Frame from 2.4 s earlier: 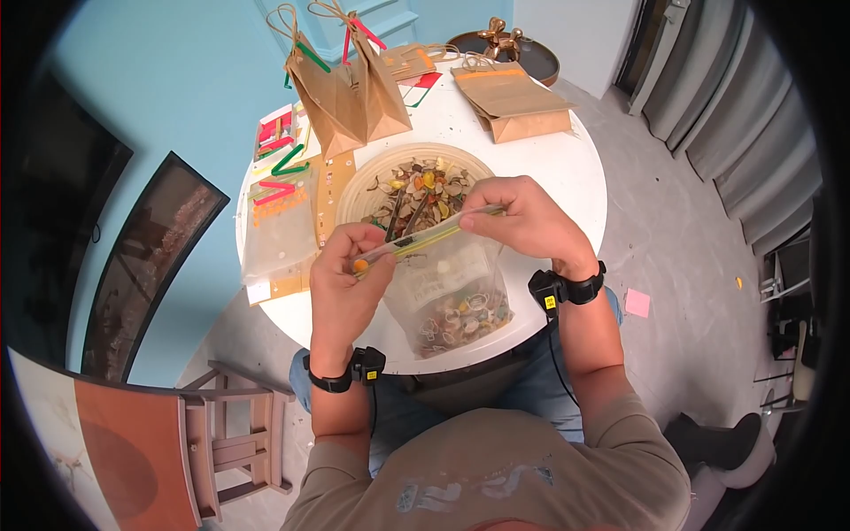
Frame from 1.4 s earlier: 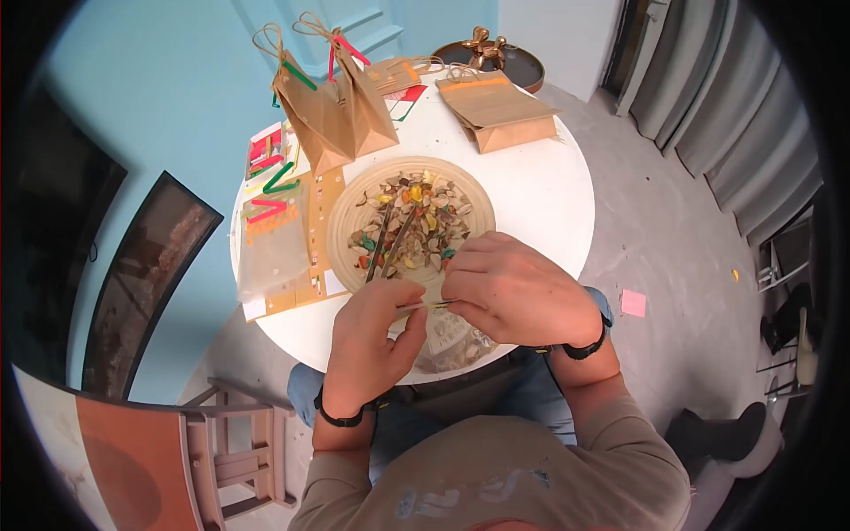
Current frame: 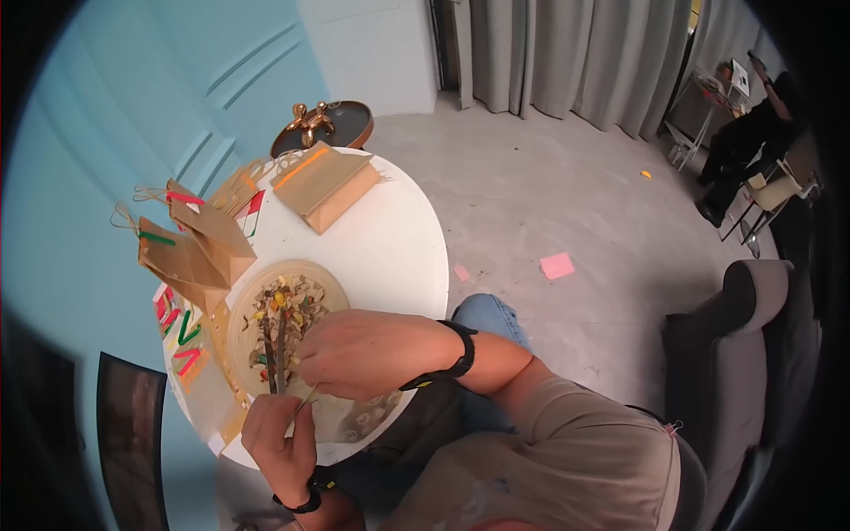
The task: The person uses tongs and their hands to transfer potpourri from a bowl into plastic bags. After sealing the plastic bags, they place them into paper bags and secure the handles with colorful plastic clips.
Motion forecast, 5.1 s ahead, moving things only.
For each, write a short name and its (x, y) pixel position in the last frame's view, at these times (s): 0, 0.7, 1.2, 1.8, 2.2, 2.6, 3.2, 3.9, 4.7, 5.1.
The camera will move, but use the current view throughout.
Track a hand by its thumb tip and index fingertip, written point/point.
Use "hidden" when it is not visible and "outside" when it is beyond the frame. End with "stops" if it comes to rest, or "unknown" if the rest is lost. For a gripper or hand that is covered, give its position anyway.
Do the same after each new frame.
zip bag filled with potpourri: (353, 413) (356, 385) (342, 355) (370, 366) (358, 408) (340, 476) (337, 444) (260, 470) (192, 333) (237, 289)
brown paper bag with orange trim: (325, 185) (325, 185) (326, 181) (236, 189) (257, 311) (274, 375) (243, 388) (214, 415) (234, 438) (221, 404)
left hand: (305, 409)/(295, 406) (278, 212)/(282, 218) (307, 202)/(308, 204) (201, 273)/(196, 248) (227, 386)/(219, 366) (217, 417)/(182, 390) (232, 463)/(217, 458) (249, 457)/(228, 445) (238, 471)/(215, 468) (236, 465)/(216, 469)
right hand: (328, 385)/(338, 374) (366, 361)/(374, 346) (377, 340)/(380, 331) (391, 332)/(385, 323) (358, 356)/(342, 348) (351, 434)/(351, 430) (342, 412)/(348, 409) (261, 434)/(258, 400) (153, 242)/(169, 256) (197, 203)/(203, 218)

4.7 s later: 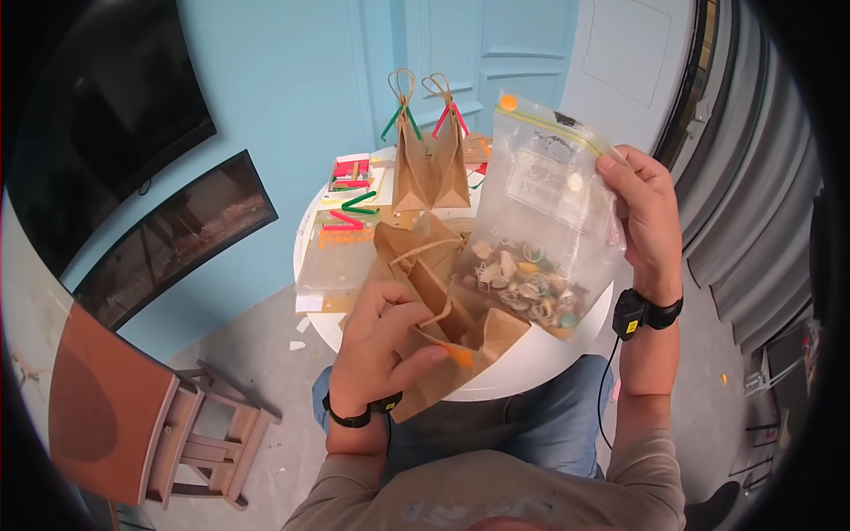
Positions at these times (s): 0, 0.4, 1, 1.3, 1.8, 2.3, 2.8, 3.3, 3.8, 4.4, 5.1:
zip bag filled with potpourri: (545, 219) (563, 223) (474, 229) (496, 226) (463, 263) (472, 278) (449, 287) (415, 287) (420, 274) hidden hidden
brown paper bag with orange trim: (432, 312) (447, 280) (445, 291) (459, 302) (434, 305) (419, 298) (424, 305) (404, 306) (419, 299) (410, 302) (434, 333)
left hand: (438, 340)/(428, 321) (431, 334)/(413, 323) (459, 332)/(440, 322) (449, 349)/(431, 338) (428, 326)/(406, 317) (418, 342)/(391, 334) (426, 358)/(396, 351) (413, 348)/(379, 342) (413, 334)/(387, 326) (431, 346)/(399, 291) (379, 271)/(385, 268)
right hand: (600, 157)/(591, 171) (595, 158)/(583, 167) (512, 179)/(504, 187) (522, 166)/(518, 176) (486, 240)/(490, 250) (513, 286)/(505, 300) (491, 281)/(512, 286) (452, 268)/(479, 275) (439, 252)/(467, 260) (439, 373)/(447, 301) (477, 333)/(475, 315)

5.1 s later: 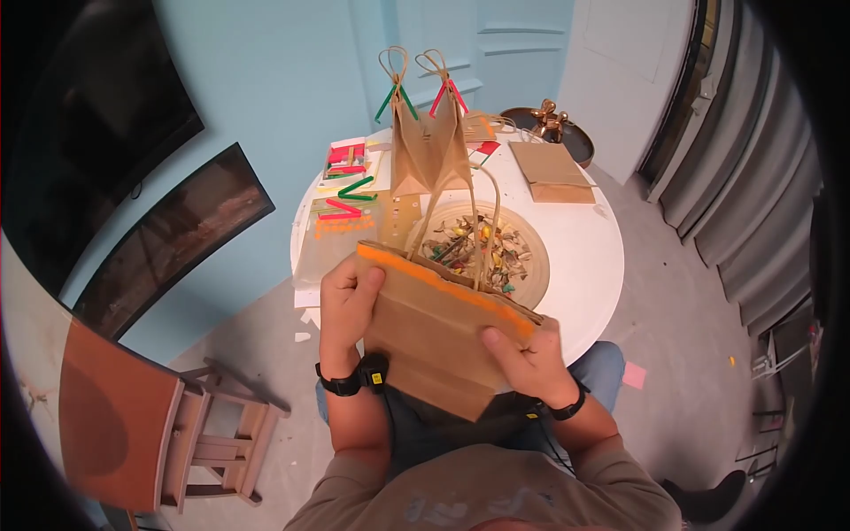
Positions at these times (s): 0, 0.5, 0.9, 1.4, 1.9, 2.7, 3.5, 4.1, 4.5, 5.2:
brown paper bag with orange trim: (438, 332) (560, 122) (499, 123) (487, 133) stops
pink plastic clip: (343, 210) (343, 210) (343, 210) (343, 210) (343, 210) (336, 209) (515, 71) (470, 78) (481, 63) (466, 81)
left hand: (376, 266)/(383, 262) (379, 264)/(378, 267) (391, 269)/(381, 269) (394, 271)/(385, 270) (384, 273)/(375, 272) (376, 281)/(364, 277) (399, 290)/(386, 283) (408, 288)/(399, 279) (409, 290)/(396, 279) (416, 293)/(402, 282)
right hand: (484, 332)/(482, 311) (602, 93)/(604, 114) (515, 100)/(518, 105) (492, 115)/(494, 117) (495, 130)/(504, 122) (354, 212)/(349, 206) (529, 62)/(533, 70) (481, 62)/(486, 68) (480, 46)/(488, 45) (475, 62)/(478, 61)

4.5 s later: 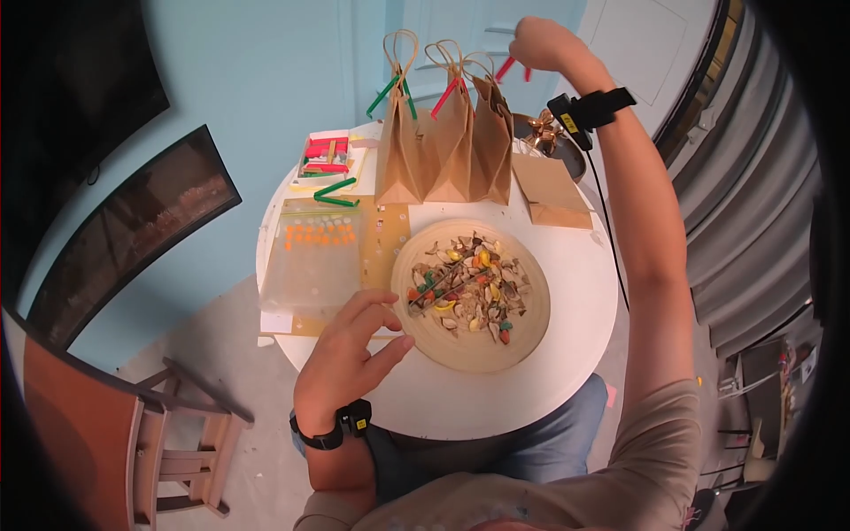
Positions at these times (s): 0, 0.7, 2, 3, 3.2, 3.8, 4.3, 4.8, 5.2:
pink plastic clip: (514, 66) (486, 82) (485, 97) (486, 111) (483, 109) stops
left hand: (408, 342)/(393, 328) (416, 345)/(399, 330) (417, 347)/(401, 334) (419, 348)/(404, 334) (421, 348)/(406, 334) (428, 350)/(417, 336) (383, 315)/(364, 303) (348, 299)/(333, 296) (319, 280)/(317, 284)
right hand: (512, 46)/(518, 47) (496, 62)/(498, 62) (495, 82)/(498, 83) (488, 90)/(505, 89) (486, 89)/(503, 83) (567, 191)/(566, 186) (567, 213)/(562, 211) (569, 245)/(563, 237) (566, 277)/(558, 269)

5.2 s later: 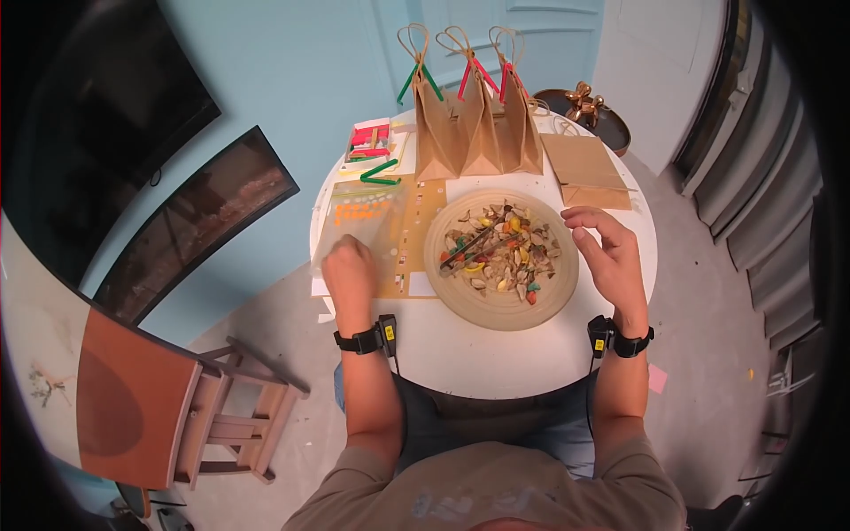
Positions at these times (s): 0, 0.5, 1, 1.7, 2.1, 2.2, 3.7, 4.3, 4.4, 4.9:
zip bag with orange dots: (359, 226) (482, 308) (519, 339) (521, 365) (547, 332) (551, 300) (557, 258) (634, 267) (631, 264) (641, 266)
metal tongs: (469, 244) (469, 244) (469, 244) (469, 244) (469, 244) (469, 244) (469, 244) (486, 245) (483, 241) (488, 219)
left hand: (359, 246)/(358, 250) (512, 344)/(514, 339) (558, 369)/(568, 349) (474, 336)/(454, 327) (489, 329)/(476, 328) (495, 319)/(479, 323) (520, 291)/(506, 295) (495, 259)/(475, 242) (489, 258)/(473, 240) (491, 239)/(474, 226)
right hand: (574, 231)/(567, 224) (566, 282)/(525, 264) (540, 309)/(530, 304) (549, 309)/(549, 304) (577, 305)/(577, 299) (582, 317)/(582, 308) (587, 287)/(594, 277) (656, 254)/(658, 248) (657, 249)/(659, 244) (675, 253)/(674, 247)

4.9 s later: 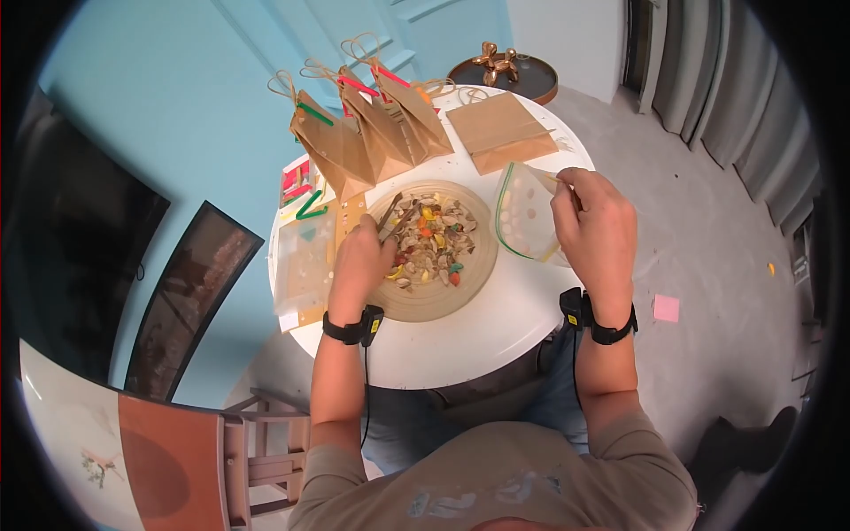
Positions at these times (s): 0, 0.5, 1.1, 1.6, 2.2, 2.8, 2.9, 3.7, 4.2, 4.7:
zip bag with orange dots: (535, 215) (537, 211) (532, 215) (530, 212) (536, 212) (539, 211) (539, 211) (531, 216) (526, 221) (520, 225)
metal tongs: (396, 219) (409, 241) (395, 255) (413, 246) (410, 248) (408, 231) (415, 218) (399, 226) (377, 242) (365, 277)
loose pile of potpourri: (430, 242) (429, 242) (421, 239) (420, 233) (423, 237) (420, 247) stops
left hand: (394, 238)/(377, 231) (409, 250)/(393, 243) (409, 281)/(392, 275) (421, 263)/(403, 260) (411, 261)/(394, 254) (401, 238)/(383, 230) (408, 230)/(390, 222) (387, 235)/(372, 231) (366, 251)/(351, 251) (356, 286)/(342, 291)
right hand: (565, 187)/(563, 180) (569, 186)/(568, 180) (565, 190)/(564, 183) (563, 188)/(562, 183) (568, 188)/(569, 186) (570, 188)/(570, 186) (570, 188)/(570, 187) (562, 190)/(563, 191) (557, 195)/(558, 194) (552, 197)/(554, 197)

